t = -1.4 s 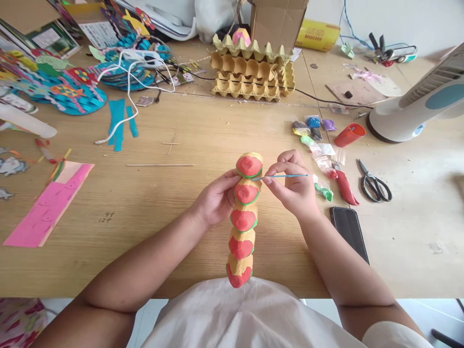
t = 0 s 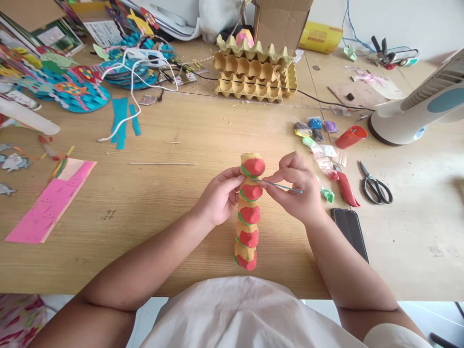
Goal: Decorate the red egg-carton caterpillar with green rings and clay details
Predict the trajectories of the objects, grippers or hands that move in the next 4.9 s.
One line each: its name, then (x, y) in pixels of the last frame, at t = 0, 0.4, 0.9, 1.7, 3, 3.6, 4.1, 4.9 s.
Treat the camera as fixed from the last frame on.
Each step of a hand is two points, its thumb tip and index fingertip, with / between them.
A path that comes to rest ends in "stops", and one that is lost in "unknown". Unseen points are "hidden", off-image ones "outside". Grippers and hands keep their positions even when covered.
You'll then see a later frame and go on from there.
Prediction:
blue sculpting tool: (283, 187) (282, 188) (282, 189) (281, 189) (286, 189) (289, 181) (287, 183) (285, 175)

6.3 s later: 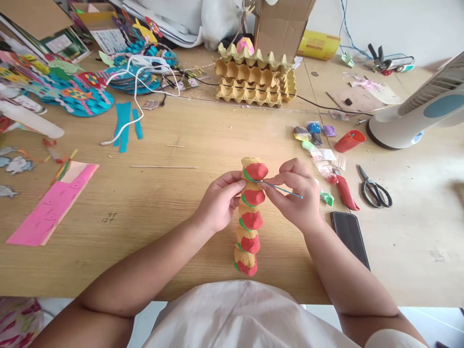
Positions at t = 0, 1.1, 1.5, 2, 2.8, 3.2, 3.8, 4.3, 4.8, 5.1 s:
blue sculpting tool: (283, 189) (282, 192) (303, 168) (288, 185) (289, 189) (288, 189) (285, 186) (282, 187) (280, 187) (278, 186)
right hand: (263, 182)/(266, 187) (263, 184)/(266, 189) (290, 159)/(284, 160) (268, 175)/(261, 182) (267, 176)/(260, 183) (267, 175)/(262, 184) (267, 175)/(258, 182) (260, 182)/(259, 183) (259, 186)/(256, 185) (256, 185)/(255, 187)

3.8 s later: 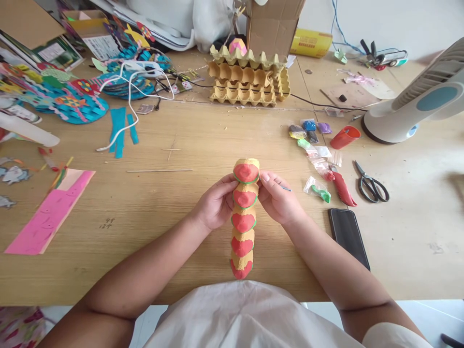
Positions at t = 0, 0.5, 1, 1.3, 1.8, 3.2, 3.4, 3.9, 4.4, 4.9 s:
red egg-carton caterpillar: (244, 221) (243, 221) (243, 222) (242, 222) (240, 221) (238, 222) (241, 218) (244, 216) (245, 215) (245, 208)
left hand: (240, 179)/(246, 177) (243, 180)/(249, 178) (244, 185)/(245, 180) (244, 185)/(242, 183) (243, 183)/(239, 183) (236, 175)/(238, 182) (240, 180)/(243, 177) (236, 182)/(236, 184) (236, 184)/(234, 187) (232, 178)/(233, 180)
right hand: (261, 175)/(254, 182) (255, 182)/(255, 183) (255, 186)/(253, 186) (252, 185)/(251, 187) (252, 184)/(249, 187) (252, 187)/(249, 187) (253, 182)/(250, 183) (252, 182)/(251, 186) (252, 185)/(253, 189) (254, 182)/(251, 183)

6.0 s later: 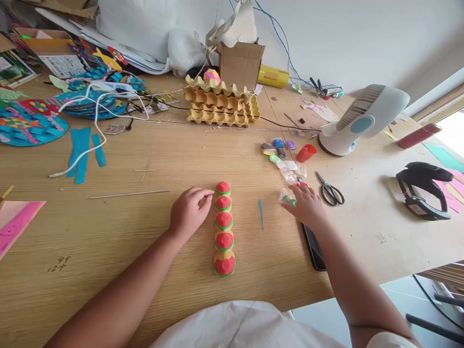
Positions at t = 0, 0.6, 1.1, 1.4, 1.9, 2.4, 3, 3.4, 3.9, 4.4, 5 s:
bag of dark green clay: (288, 200) (257, 226) (244, 244) (247, 250) (269, 235) (287, 200) stops
bag of red clay: (292, 179) (292, 179) (292, 179) (292, 179) (292, 179) (295, 180) (269, 225) (241, 248) (264, 239) (289, 198) (289, 198)
left hand: (208, 196)/(213, 194) (232, 219)/(234, 214) (229, 240)/(235, 245) (225, 246)/(233, 255) (223, 239)/(230, 226) (221, 234)/(228, 220) (229, 238)/(232, 226) (233, 241)/(233, 249) (234, 244)/(240, 239) (230, 241)/(237, 230) (228, 239)/(234, 229)
right hand: (284, 202)/(286, 191) (254, 219)/(257, 218) (235, 241)/(239, 243) (240, 239)/(243, 243) (268, 214)/(266, 220) (290, 182)/(292, 178) (273, 206)/(270, 213) (238, 244)/(240, 242) (267, 222)/(263, 227) (295, 177)/(291, 168) (293, 170)/(290, 165)

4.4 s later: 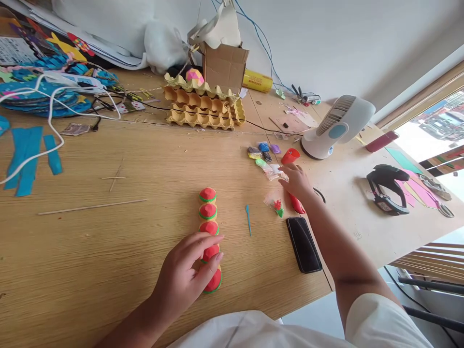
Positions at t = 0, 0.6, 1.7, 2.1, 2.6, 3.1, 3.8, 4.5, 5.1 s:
bag of light green clay: (261, 163) (261, 163) (279, 165) (271, 170) (267, 179) stops
bag of yellow clay: (254, 156) (254, 156) (254, 156) (254, 156) (254, 156) (254, 156) (254, 155) (265, 154) (232, 227)
left hand: (216, 252)/(223, 239) (213, 250)/(220, 238) (214, 253)/(223, 242) (212, 253)/(222, 242) (213, 251)/(221, 242) (214, 251)/(222, 242) (213, 249)/(220, 239) (211, 247)/(219, 239) (214, 249)/(214, 227)
right hand: (280, 180)/(277, 171) (279, 173)/(276, 168) (286, 161)/(288, 166) (281, 167)/(281, 171) (277, 175)/(277, 177) (265, 171)/(268, 164) (258, 159)/(256, 155) (268, 150)/(267, 157) (230, 231)/(243, 232)

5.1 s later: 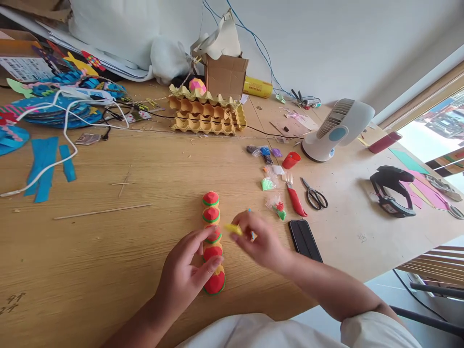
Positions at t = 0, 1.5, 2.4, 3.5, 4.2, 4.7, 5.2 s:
bag of yellow clay: (233, 229) (229, 246) stops
clear bag with orange clay: (274, 171) (274, 171) (273, 158) (278, 179) (274, 179) stops
left hand: (217, 252)/(217, 230) (210, 249)/(219, 257) (211, 248)/(218, 256) (211, 249)/(219, 256) (209, 248)/(218, 255) (209, 247)/(218, 254) (210, 247)/(219, 245)
right hand: (232, 233)/(245, 234) (281, 163)/(280, 167) (275, 162)/(276, 157) (274, 168)/(278, 168) (271, 160)/(269, 154) (266, 160)/(267, 163) (260, 146)/(257, 148)

